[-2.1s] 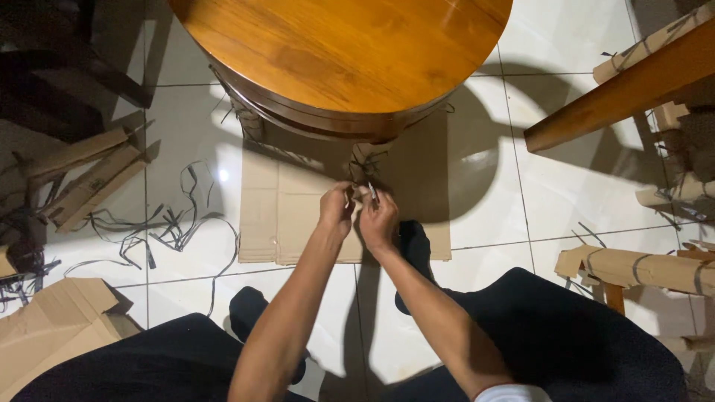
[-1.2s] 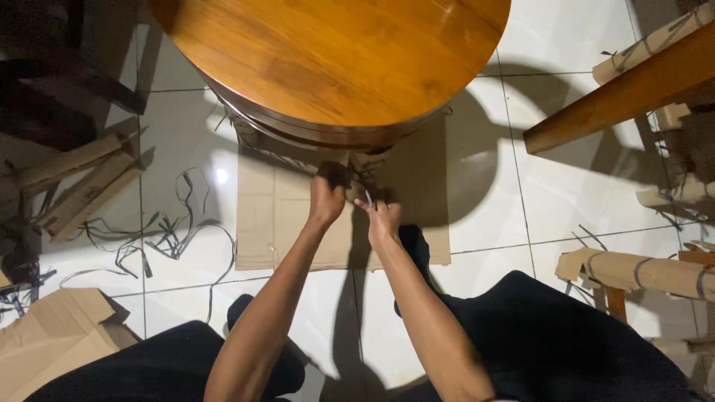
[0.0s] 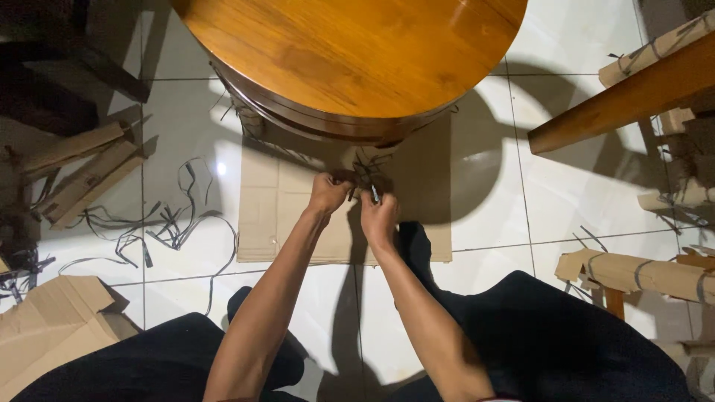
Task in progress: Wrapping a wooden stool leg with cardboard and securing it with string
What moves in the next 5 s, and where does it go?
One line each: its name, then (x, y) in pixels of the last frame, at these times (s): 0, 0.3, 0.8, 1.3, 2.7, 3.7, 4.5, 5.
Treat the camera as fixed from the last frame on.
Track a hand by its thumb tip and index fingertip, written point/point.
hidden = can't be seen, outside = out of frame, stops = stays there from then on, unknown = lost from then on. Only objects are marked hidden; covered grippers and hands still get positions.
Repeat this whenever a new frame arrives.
small metal cutter: (374, 193) (374, 196) (375, 197) (374, 195) (376, 194) (350, 217) (220, 269) hidden
black string piece: hidden hidden hidden hidden hidden hidden (152, 227) (243, 185)
left hand: (352, 185)/(349, 194) (349, 187)/(354, 182) (350, 188)/(350, 191) (345, 188)/(347, 194) (348, 185)/(347, 191) (323, 200)/(324, 196) (146, 227)/(134, 225) (239, 239)/(238, 221)
right hand: (368, 194)/(372, 200) (369, 195)/(370, 205) (364, 191)/(365, 198) (358, 193)/(365, 197) (371, 190)/(366, 200) (340, 213)/(341, 207) (210, 264)/(207, 266) (244, 208)/(239, 211)

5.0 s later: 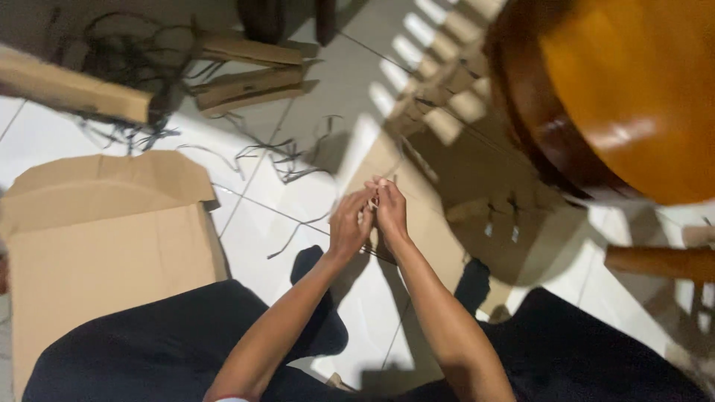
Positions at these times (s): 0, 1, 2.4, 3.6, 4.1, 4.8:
black string piece: (393, 165) (457, 241) (449, 222) (448, 225) (450, 232) (449, 231)
left hand: (363, 206)/(372, 192) (446, 225)/(449, 213) (440, 225)/(435, 228) (434, 232)/(432, 232) (456, 247)/(449, 252) (446, 232)/(441, 225)
right hand: (380, 184)/(369, 182) (461, 224)/(459, 220) (462, 252)/(459, 256) (455, 247)/(454, 240) (451, 247)/(448, 240) (443, 244)/(449, 238)

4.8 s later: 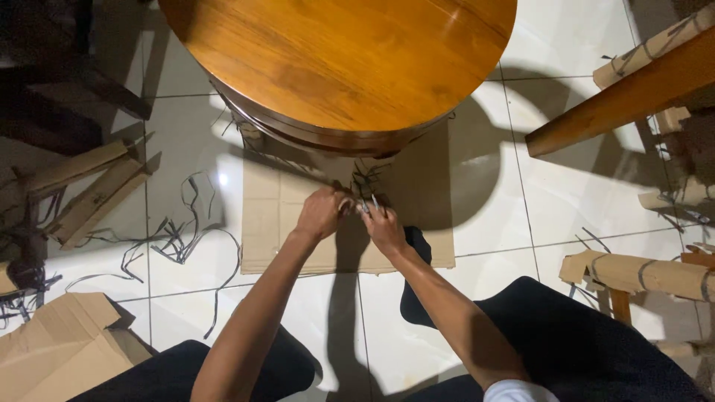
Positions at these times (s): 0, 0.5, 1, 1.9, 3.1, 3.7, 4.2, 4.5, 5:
small metal cutter: (374, 201) (372, 204) (373, 204) (371, 208) (360, 206) (368, 204) stops
black string piece: (357, 202) (359, 203) (357, 198) (359, 183) (352, 193) (355, 187) stops
left hand: (349, 207)/(344, 202) (352, 206)/(344, 210) (344, 196)/(346, 194) (344, 179)/(342, 178) (348, 192)/(349, 199) (346, 186)/(347, 193) (348, 188)/(342, 190) (344, 190)/(343, 192) (342, 188)/(335, 192)
right hand: (365, 215)/(366, 206) (372, 212)/(366, 204) (369, 212)/(371, 207) (376, 207)/(378, 216) (349, 203)/(350, 206) (362, 196)/(363, 202) (359, 190)/(361, 191) (360, 192)/(363, 197) (371, 196)/(367, 193)

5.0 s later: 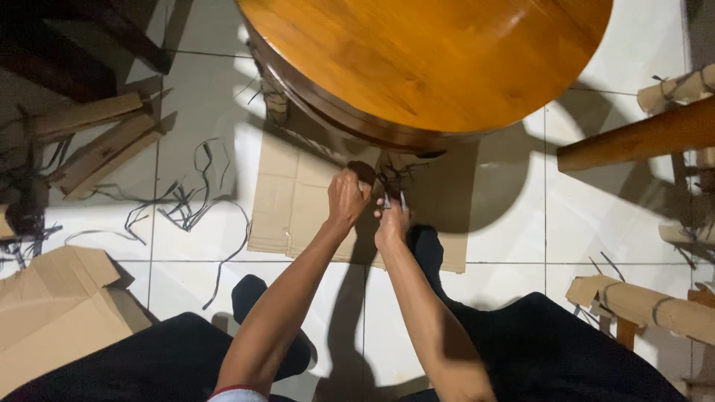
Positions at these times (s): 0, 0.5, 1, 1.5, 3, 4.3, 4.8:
small metal cutter: (388, 202) (343, 224) (289, 250) hidden (328, 226) hidden hidden
black string piece: hidden hidden (156, 187) (283, 183) (295, 199) (334, 207) (357, 198)
left hand: (365, 185)/(357, 187) (215, 194)/(202, 185) (163, 177)/(147, 178) (321, 232)/(319, 205) (284, 206)/(283, 197) (295, 191)/(297, 193) (316, 184)/(319, 185)
right hand: (393, 197)/(389, 193) (306, 218)/(300, 217) (281, 231)/(277, 231) (329, 194)/(321, 187) (317, 208)/(316, 201) (373, 227)/(365, 230) (393, 218)/(387, 220)

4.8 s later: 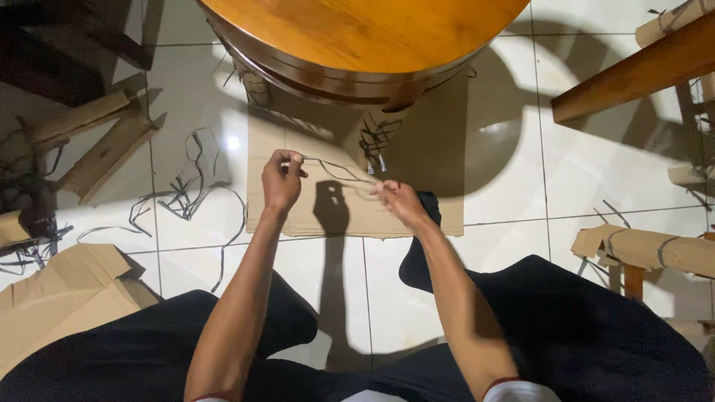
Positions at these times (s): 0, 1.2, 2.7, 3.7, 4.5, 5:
black string piece: (340, 171) (387, 175) (362, 180) (367, 180) (372, 174) (365, 169)
left hand: (297, 161)/(300, 162) (346, 183)/(347, 187) (349, 188)/(351, 193) (356, 175)/(362, 173) (371, 172)/(372, 174) (346, 159)/(347, 160)
right hand: (378, 186)/(373, 191) (443, 180)/(440, 176) (385, 191)/(385, 191) (379, 190)/(368, 185) (379, 183)/(380, 181) (393, 182)/(394, 180)

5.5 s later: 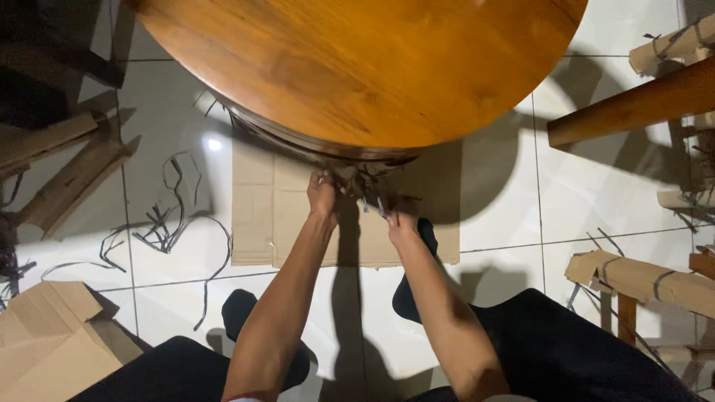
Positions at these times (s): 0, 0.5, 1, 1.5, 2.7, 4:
black string piece: (357, 190) (352, 192) (356, 192) (356, 193) (363, 192) (379, 194)
left hand: (327, 175)/(331, 175) (337, 183)/(340, 186) (349, 191)/(348, 192) (345, 194)/(352, 196) (348, 188)/(346, 187) (279, 192)/(271, 179)
right hand: (391, 210)/(391, 215) (369, 207)/(371, 223) (368, 204)/(364, 214) (358, 203)/(358, 206) (364, 196)/(367, 200) (427, 199)/(435, 197)

